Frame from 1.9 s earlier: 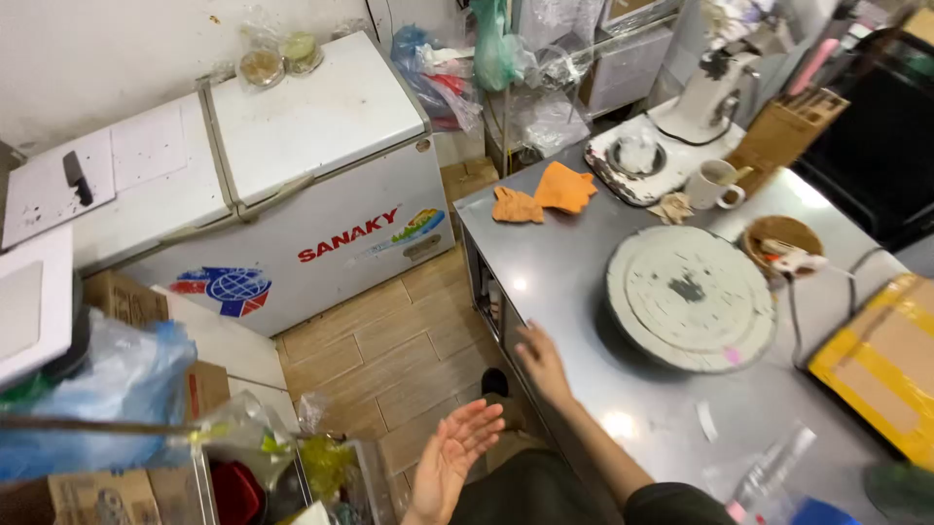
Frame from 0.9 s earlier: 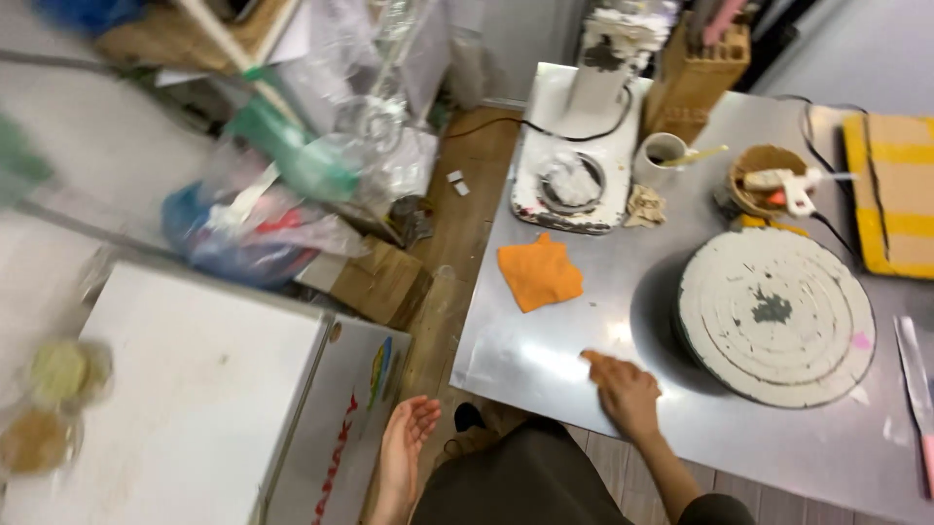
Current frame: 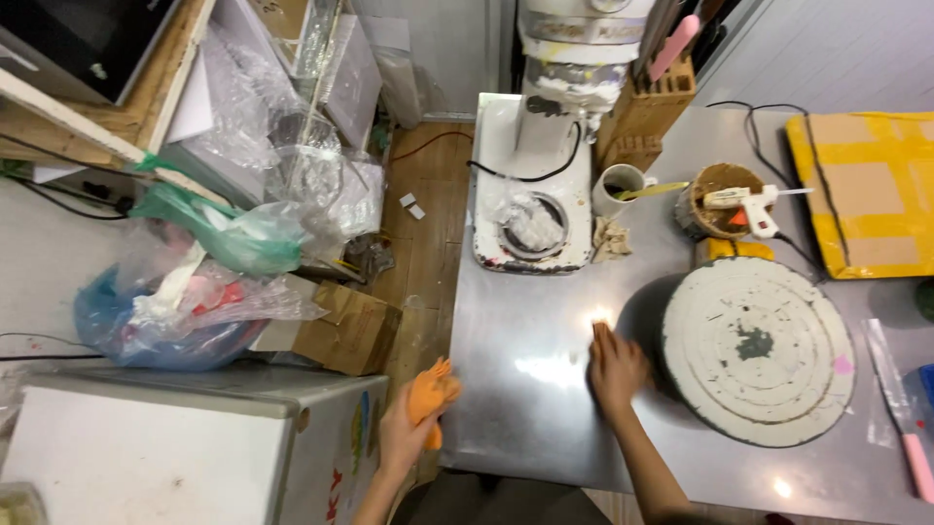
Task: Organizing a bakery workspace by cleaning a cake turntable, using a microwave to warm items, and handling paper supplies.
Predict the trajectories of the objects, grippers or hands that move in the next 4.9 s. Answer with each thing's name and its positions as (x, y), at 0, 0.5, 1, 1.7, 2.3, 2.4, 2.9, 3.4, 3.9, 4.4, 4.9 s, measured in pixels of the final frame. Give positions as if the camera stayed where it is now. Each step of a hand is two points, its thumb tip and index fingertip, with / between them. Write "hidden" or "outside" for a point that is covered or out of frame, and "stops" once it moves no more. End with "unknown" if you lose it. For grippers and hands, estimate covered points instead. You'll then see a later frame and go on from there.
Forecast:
bright orange cloth: (430, 397) (370, 427) (397, 422) (442, 393) (521, 364) stops
crumpled dull orange rag: (603, 344) (466, 377) (524, 385) (520, 477) (883, 513) (917, 490) outside (844, 415) (885, 333) (827, 330) outside
chipped round cake turntable: (756, 349) (756, 349) (756, 349) (756, 349) (756, 349) (760, 348) (683, 333) (647, 317) (661, 330) stops
small yellow packet: (734, 249) (734, 249) (734, 249) (734, 249) (734, 249) (734, 249) (734, 249) (734, 249) (734, 249) (709, 271) (716, 253)
left hand: (442, 409)/(420, 378) (373, 441)/(353, 418) (398, 438)/(384, 406) (435, 409)/(430, 376) (686, 429)/(674, 384) (714, 417)/(700, 401) (642, 391)/(632, 386) (610, 377)/(600, 374) (613, 393)/(604, 393) (620, 393)/(608, 388) (620, 394)/(608, 386)
right hand: (596, 348)/(599, 326) (462, 390)/(454, 372) (534, 380)/(522, 356) (497, 478)/(489, 464) (832, 499)/(843, 478) (860, 475)/(863, 445) (837, 450)/(827, 431) (790, 386)/(776, 370) (818, 328)/(806, 318) (768, 326)/(750, 315) (801, 502)/(781, 497)

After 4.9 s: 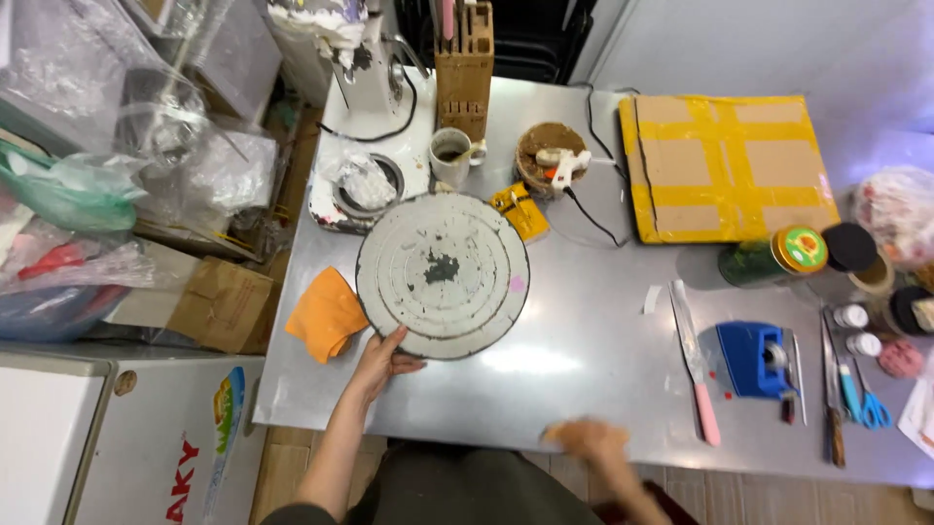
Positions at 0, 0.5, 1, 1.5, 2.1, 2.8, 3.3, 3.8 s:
crumpled dull orange rag: (584, 435) (473, 446) (669, 423) (565, 431) (474, 393) (654, 283) (581, 437) (567, 373)
small white paper strip: (651, 299) (651, 299) (651, 299) (651, 299) (651, 299) (681, 263) (659, 254) (659, 254)
left hand: (402, 327)/(408, 325) (408, 331)/(413, 326) (349, 429)/(361, 425) (453, 428)/(458, 424) (525, 404)/(527, 400) (487, 429)/(490, 423) (528, 422)/(531, 419) (446, 433)/(451, 429)
right hand: (569, 429)/(554, 425) (462, 457)/(451, 453) (661, 419)/(678, 405) (562, 442)/(558, 417) (480, 423)/(482, 406) (656, 289)/(655, 270) (584, 452)/(578, 428) (577, 390)/(589, 363)

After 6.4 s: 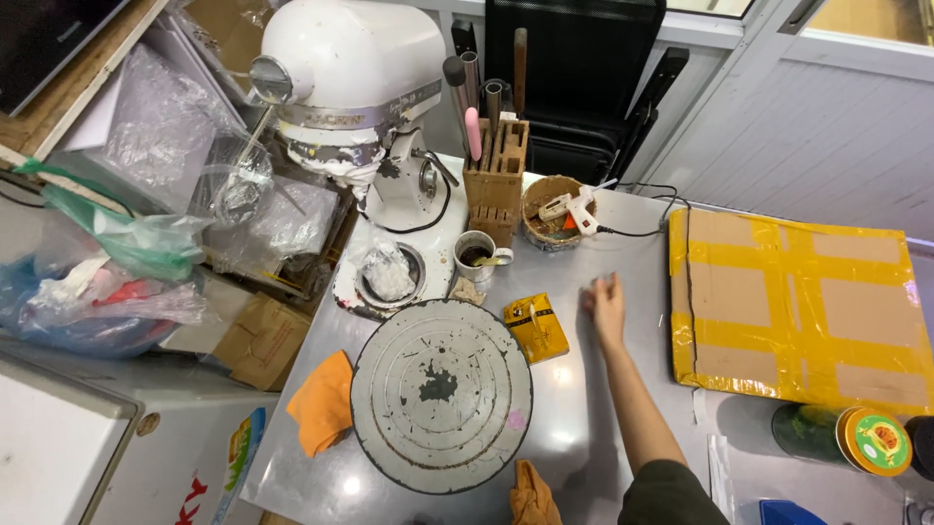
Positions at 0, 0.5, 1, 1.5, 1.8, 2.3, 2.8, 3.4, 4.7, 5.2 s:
chipped round cake turntable: (441, 394) (441, 394) (441, 394) (441, 394) (441, 394) (441, 394) (441, 394) (429, 410) hidden hidden
small yellow packet: (536, 327) (536, 327) (536, 327) (536, 327) (536, 327) (536, 327) (535, 331) (544, 283) stops
wooden knife block: (495, 184) (495, 184) (495, 184) (495, 195) (494, 188) (478, 195) stops
crumpled beige paper: (467, 292) (467, 292) (467, 292) (467, 292) (467, 292) (467, 292) (467, 292) (467, 292) (479, 331) (463, 319)
right hand: (606, 275)/(621, 268) (626, 198)/(658, 190) (544, 275)/(552, 258) (498, 230)/(507, 231) (492, 227)/(509, 229) (479, 283)/(518, 254) (551, 309)/(546, 278) (570, 410)/(577, 387) unknown

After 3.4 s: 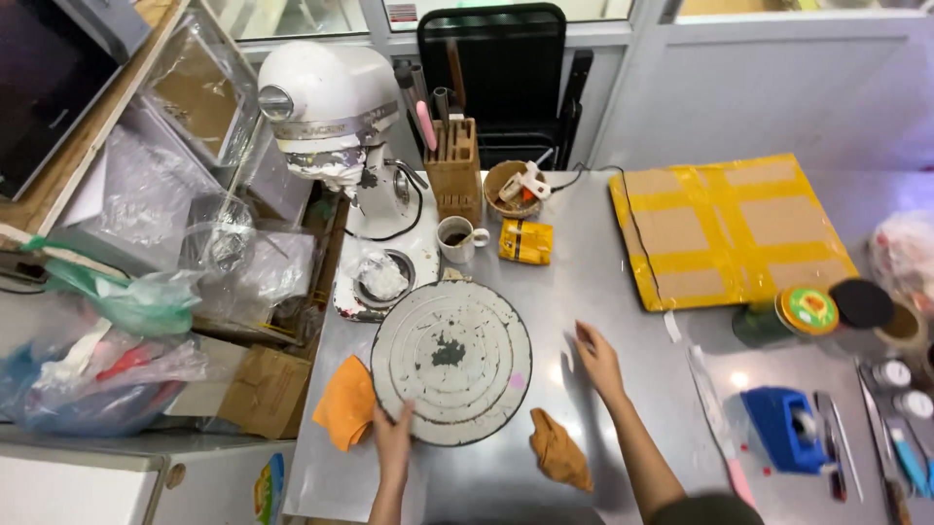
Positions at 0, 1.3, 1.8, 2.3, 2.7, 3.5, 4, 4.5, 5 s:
bright orange cloth: (344, 403) (344, 403) (344, 403) (344, 403) (344, 403) (344, 403) (344, 403) (344, 403) (374, 355)
chipped round cake turntable: (451, 360) hidden hidden (531, 437) (484, 345) (472, 357) (503, 342) stops
crumpled beige paper: (454, 274) (486, 296) (475, 283) (390, 270) (404, 247) stops
small white paper strip: (673, 327) (673, 327) (673, 327) (673, 327) (673, 327) (673, 304) (661, 300) (398, 244) hidden
left hand: (401, 405)/(382, 392) (482, 298)/(476, 289) (456, 284)/(460, 271) (391, 277)/(380, 264) (446, 393)/(426, 355) (442, 410)/(414, 377) (435, 417)/(411, 387) (376, 411)/(362, 387) (400, 391)/(381, 353)

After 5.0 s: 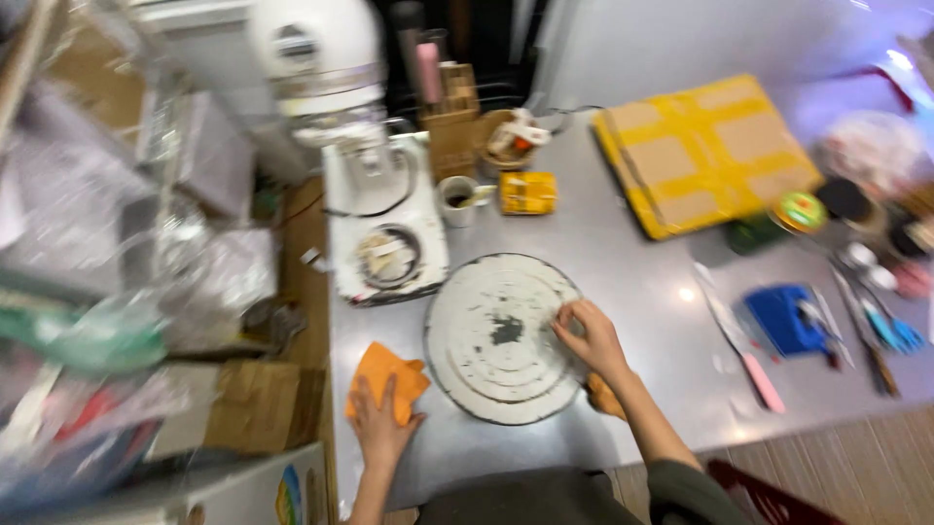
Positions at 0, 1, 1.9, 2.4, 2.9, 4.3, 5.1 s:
bright orange cloth: (387, 381) (605, 409) (596, 442) (590, 423) (584, 405) stops
blue-handled scissors: (889, 327) (889, 327) (889, 327) (889, 327) (889, 327) (915, 331) hidden
wooden-handled knife: (865, 332) (865, 332) (865, 332) (865, 332) (865, 332) outside outside
small metal tool with dark red handle: (826, 335) (826, 335) (826, 335) (826, 335) (842, 317) (904, 317) (904, 317)
left hand: (421, 410)/(390, 375) (560, 422)/(530, 385) (510, 464)/(495, 435) unknown
right hand: (552, 328)/(562, 324) (586, 438)/(572, 419) (583, 445)/(554, 417) (724, 433)/(702, 419) (867, 345)/(881, 333) (896, 313)/(925, 296) (844, 280)/(868, 257)

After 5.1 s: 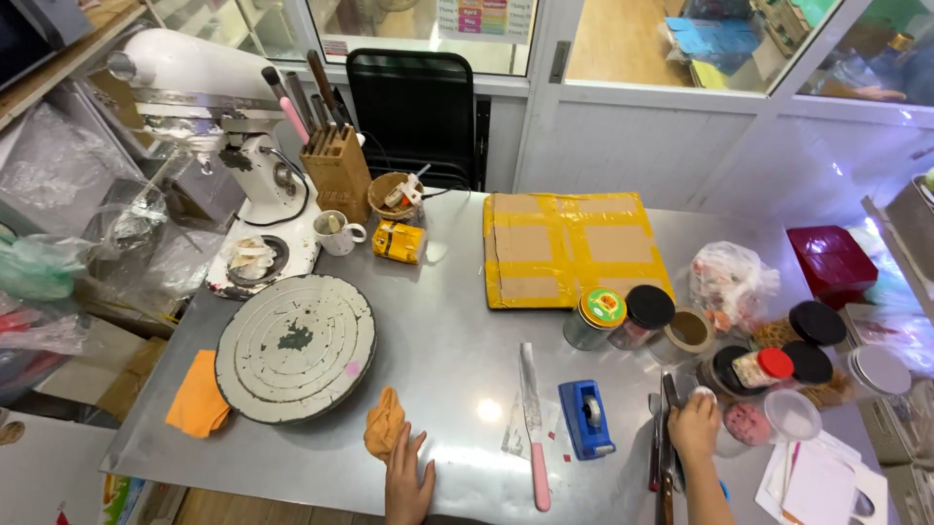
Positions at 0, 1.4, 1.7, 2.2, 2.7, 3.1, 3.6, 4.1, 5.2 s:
blue tape dispenser: (585, 419) (603, 394) (644, 373) stops
green jar with yellow-green lid: (594, 318) (594, 318) (594, 318) (594, 318) (589, 321) (590, 326) (588, 328) (559, 363) (575, 324)
pink-handled icing spatula: (534, 427) (534, 427) (534, 427) (546, 436) (556, 432) stops
left hand: (431, 460)/(421, 433) (513, 465)/(516, 428) (515, 473)/(516, 433) (536, 455)/(527, 434) (500, 460)/(497, 443) (472, 453)/(470, 438) (476, 452)/(473, 439) (466, 454)/(462, 437) (470, 468)/(465, 448)
right hand: (674, 402)/(701, 385) (581, 428)/(628, 403) (616, 401)/(683, 394) (567, 474)/(582, 461) (578, 352)/(600, 314) (572, 332)/(600, 294) (577, 319)/(612, 291) (548, 347)/(572, 315) (617, 316)/(650, 284)

